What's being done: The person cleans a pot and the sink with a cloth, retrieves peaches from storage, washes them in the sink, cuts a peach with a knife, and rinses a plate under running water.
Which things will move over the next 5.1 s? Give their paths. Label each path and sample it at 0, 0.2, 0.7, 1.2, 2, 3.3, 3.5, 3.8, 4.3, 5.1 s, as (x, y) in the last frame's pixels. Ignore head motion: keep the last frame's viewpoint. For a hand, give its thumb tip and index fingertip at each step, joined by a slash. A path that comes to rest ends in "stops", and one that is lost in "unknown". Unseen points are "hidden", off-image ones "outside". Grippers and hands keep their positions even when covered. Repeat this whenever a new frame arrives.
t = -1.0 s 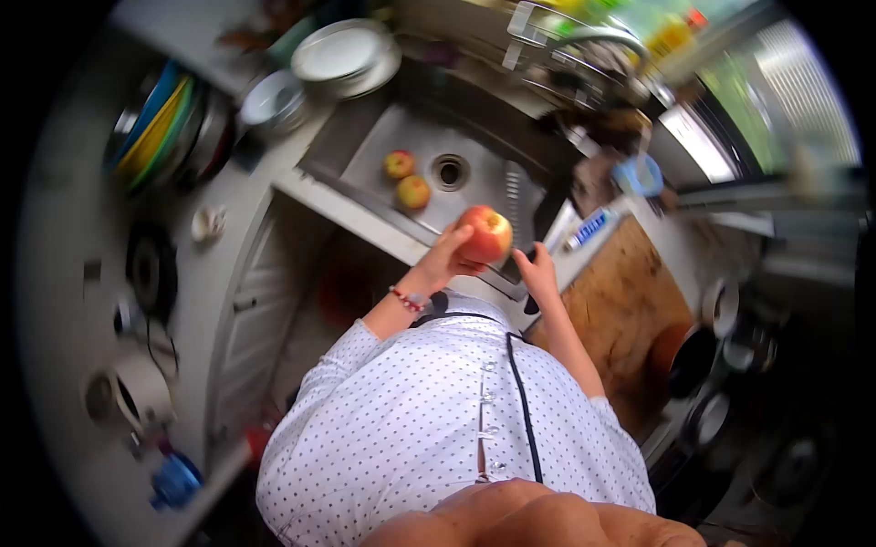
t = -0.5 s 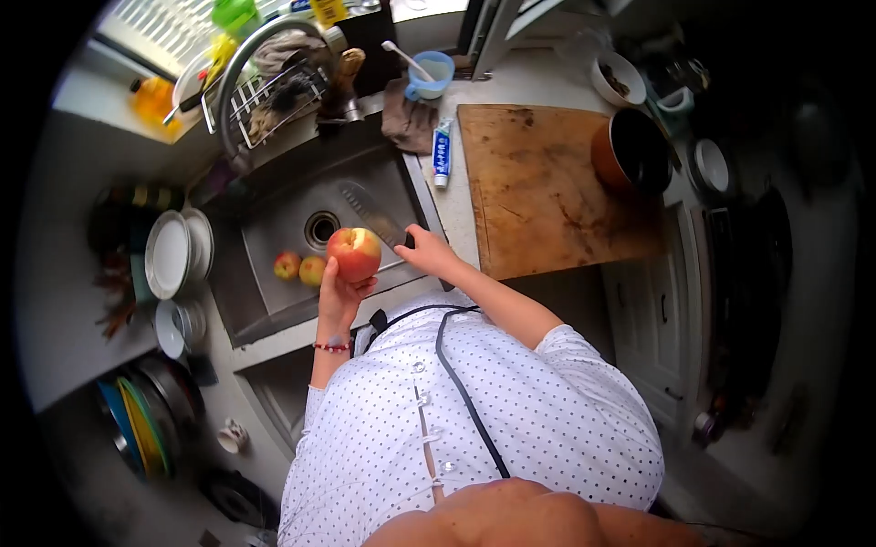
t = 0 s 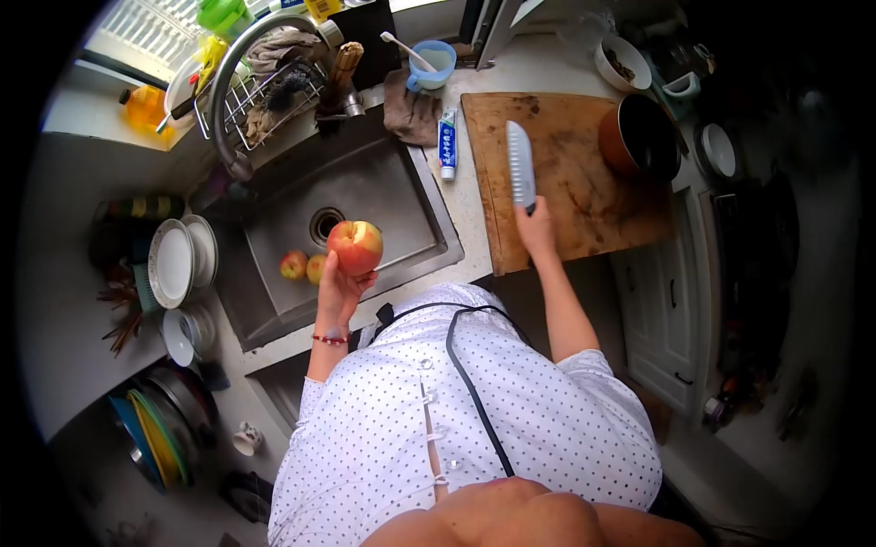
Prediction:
large red-yellow peach: (355, 248) (353, 244) (342, 234) (345, 226) (358, 228) (440, 195) (469, 191) (499, 179) (488, 185) (494, 176)
black-handled kitchen knife: (523, 178) (545, 170) hidden hidden (557, 189) stops
white bowl stack: (717, 149) (717, 149) (717, 149) (717, 149) (717, 149) (717, 149) (718, 150) (718, 149) (743, 156) (738, 153)
left hand: (326, 251)/(354, 240) (327, 252)/(349, 236) (320, 248)/(339, 232) (321, 240)/(343, 226) (327, 244)/(352, 223) (422, 210)/(425, 190) (454, 205)/(448, 185) (488, 194)/(478, 174) (480, 198)/(467, 180) (487, 185)/(471, 172)
right hand: (515, 205)/(526, 201) (538, 198)/(552, 191) (460, 72)/(459, 61) (459, 74)/(462, 68) (520, 133)/(531, 127) (713, 177)/(704, 178) (709, 164)/(704, 169) (708, 168)/(709, 172) (732, 172)/(730, 171) (727, 169)/(724, 172)

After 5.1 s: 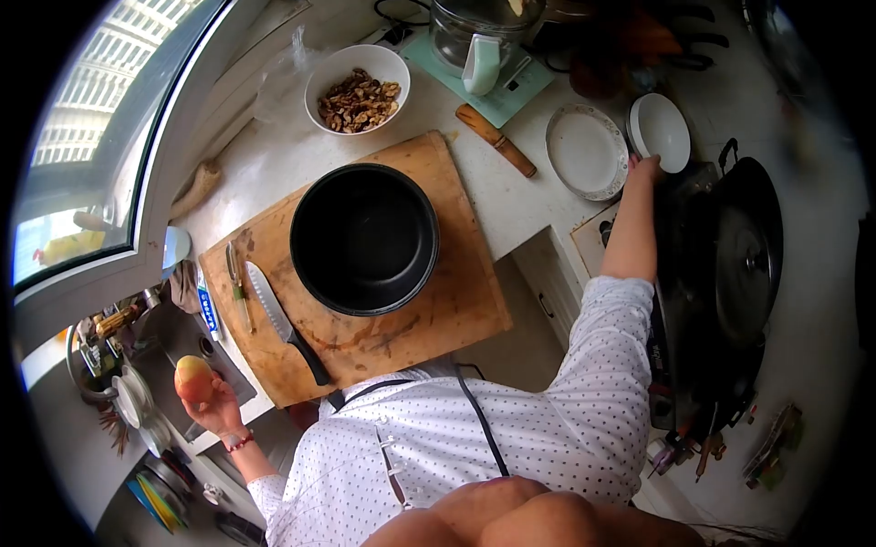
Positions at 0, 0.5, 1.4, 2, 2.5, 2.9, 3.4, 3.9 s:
large red-yellow peach: (194, 380) (206, 383) (228, 320) (224, 314) (218, 307) stops
white plate with patterned rim: (587, 152) (583, 150) (285, 414) (175, 425) (167, 396) (162, 380) (160, 372) (158, 379)
left hand: (185, 399)/(191, 371) (197, 400)/(206, 377) (243, 336)/(219, 309) (233, 331)/(221, 303) (169, 365)/(188, 346) (165, 388)/(167, 378) stops
right hand: (649, 159)/(647, 162) (614, 171)/(613, 170) (415, 401)/(434, 367) (257, 421)/(262, 398) (218, 374)/(217, 353) (156, 336)/(149, 319) (151, 323)/(143, 311) (152, 359)/(154, 367)

